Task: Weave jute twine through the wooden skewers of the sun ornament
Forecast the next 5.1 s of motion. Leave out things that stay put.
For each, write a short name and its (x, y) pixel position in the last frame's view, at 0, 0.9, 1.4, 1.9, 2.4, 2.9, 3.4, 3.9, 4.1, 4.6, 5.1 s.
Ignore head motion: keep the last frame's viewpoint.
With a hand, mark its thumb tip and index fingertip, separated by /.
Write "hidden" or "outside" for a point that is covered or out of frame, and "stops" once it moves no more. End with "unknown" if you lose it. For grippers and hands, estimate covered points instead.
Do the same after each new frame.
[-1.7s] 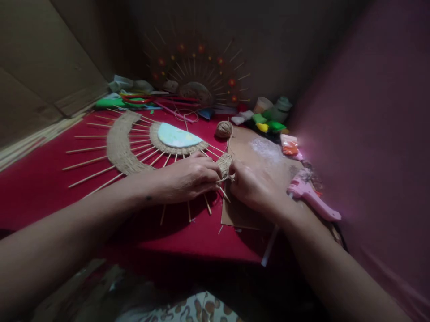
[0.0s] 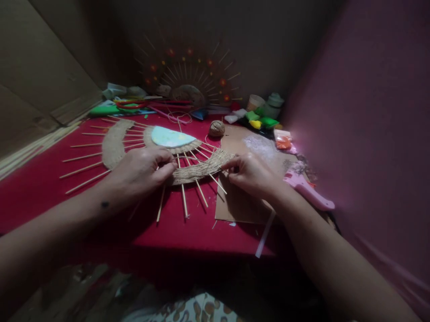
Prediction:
jute twine strand: (177, 165) (176, 173) (175, 175) (189, 188) (197, 221) (180, 204) (152, 180) (150, 181) (149, 181) (146, 182) (140, 195)
left hand: (177, 165)/(174, 174) (175, 180)/(171, 189) (174, 187)/(171, 194) (181, 196)/(179, 203) (186, 225)/(193, 229) (172, 209)/(173, 217) (150, 176)/(150, 181) (146, 178)/(150, 184) (145, 179)/(149, 184) (142, 181)/(146, 185) (134, 193)/(136, 200)
right hand: (234, 174)/(219, 175) (217, 178)/(212, 180) (208, 187)/(203, 186) (204, 188)/(200, 190) (207, 188)/(205, 196) (208, 187)/(202, 190) (214, 188)/(205, 176) (206, 184)/(197, 184) (187, 182)/(179, 187) (175, 179)/(172, 176) (167, 189)/(159, 187)

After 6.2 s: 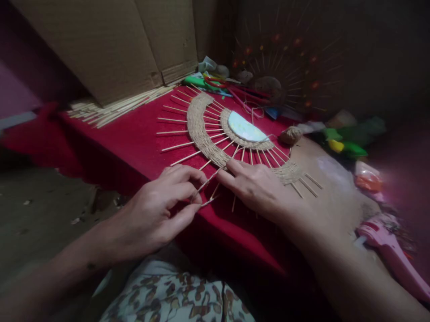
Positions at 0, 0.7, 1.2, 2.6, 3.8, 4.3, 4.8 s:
jute twine strand: (205, 204) (202, 152) (194, 143) (183, 144) (183, 129) (249, 70) (183, 81)
ball of jute twine: (290, 136) (290, 136) (290, 136) (290, 136) (290, 136) (287, 130) (278, 132)
left hand: (196, 200)/(197, 210) (199, 149)/(198, 154) (193, 140)/(192, 144) (181, 143)/(179, 150) (188, 123)/(183, 126) (248, 65)/(253, 53) (198, 59)/(199, 53)
right hand: (226, 179)/(221, 179) (233, 171)/(228, 172) (233, 175)/(232, 175) (201, 154)/(198, 156) (197, 156)/(193, 158) stops

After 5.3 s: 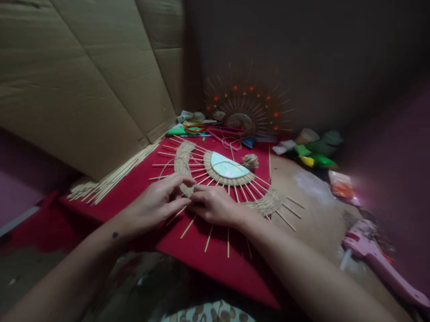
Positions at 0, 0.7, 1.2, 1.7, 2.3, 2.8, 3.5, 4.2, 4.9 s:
jute twine strand: (185, 197) (183, 209) (185, 206) (182, 204) (173, 210) (163, 225) (175, 194) (171, 185) (168, 186)
left hand: (192, 200)/(197, 188) (176, 211)/(178, 214) (175, 210)/(179, 211) (177, 205)/(177, 208) (169, 208)/(168, 214) (157, 226)/(158, 232) (171, 192)/(170, 194) (166, 182)/(167, 185) (166, 184)/(166, 188)
right hand: (189, 207)/(188, 207) (194, 194)/(194, 195) (193, 199)/(192, 204) (198, 196)/(192, 197) (185, 208)/(186, 209) (187, 206)/(188, 208) (190, 200)/(188, 204) (187, 194)/(181, 193) (176, 183)/(175, 188)

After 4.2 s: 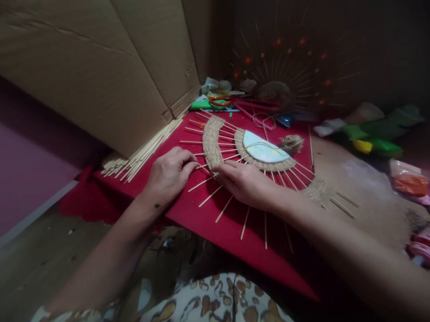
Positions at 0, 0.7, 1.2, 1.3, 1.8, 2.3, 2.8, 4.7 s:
jute twine strand: (200, 165) (197, 166) (184, 177) (182, 177) (183, 174) (198, 153) (206, 151) (208, 145)
left hand: (195, 162)/(195, 165) (195, 164)/(194, 168) (180, 173)/(180, 176) (179, 174)/(178, 178) (179, 170)/(177, 177) (194, 152)/(196, 158) (204, 150)/(203, 152) (206, 146)/(203, 150)
right hand: (220, 176)/(211, 174) (205, 163)/(202, 168) (207, 163)/(203, 168) (206, 163)/(202, 167) (207, 161)/(203, 167) (213, 160)/(207, 161) (217, 156)/(210, 151) outside/(287, 310)

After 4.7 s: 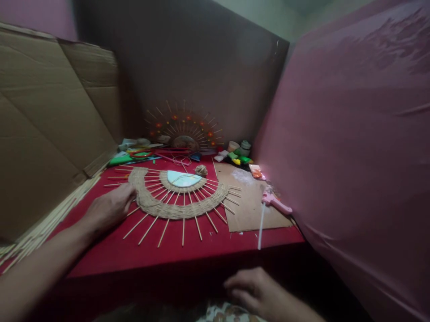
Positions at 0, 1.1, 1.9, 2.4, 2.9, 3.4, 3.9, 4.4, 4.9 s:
woven sun ornament with skewers: (180, 192) (188, 186) stops
jute twine strand: (136, 194) (151, 200) (151, 195) (146, 195) (143, 205) (135, 220) (135, 214) (131, 190) (136, 197)
left hand: (135, 195)/(132, 200) (150, 203)/(146, 206) (147, 196)/(153, 194) (148, 196)/(149, 197) (143, 203)/(136, 211) (136, 220)/(122, 228) (136, 214)/(123, 221) (133, 190)/(129, 194) (138, 197)/(133, 202)
right hand: (231, 280)/(223, 277) (235, 188)/(232, 191) (226, 186)/(222, 188) (178, 197)/(170, 201) (162, 204)/(158, 206) (156, 200)/(154, 204) (157, 199)/(155, 203) (157, 208)/(155, 209) (168, 211)/(169, 216)

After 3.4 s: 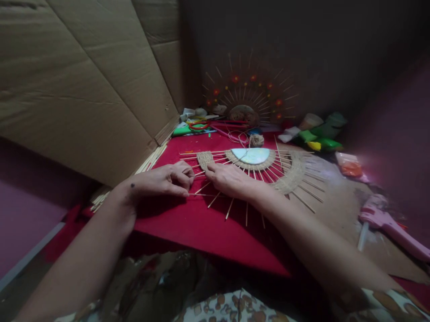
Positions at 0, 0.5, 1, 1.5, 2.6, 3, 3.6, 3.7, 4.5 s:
jute twine strand: (191, 194) (192, 187) (189, 161) (193, 169) (186, 180) (184, 192) (185, 182) (188, 177) (190, 170)
left hand: (192, 195)/(181, 199) (192, 188)/(182, 191) (190, 161)/(187, 164) (194, 170)/(190, 173) (179, 179)/(182, 179) (180, 188)/(180, 194) (184, 180)/(181, 184) (187, 176)/(184, 179) (188, 169)/(187, 171)
right hand: (210, 177)/(208, 179) (211, 176)/(209, 179) (211, 185)/(209, 185) (222, 192)/(222, 197) (200, 180)/(198, 179) (202, 177)/(199, 178) (204, 176)/(199, 178) (204, 177)/(200, 178) (205, 183)/(200, 184)

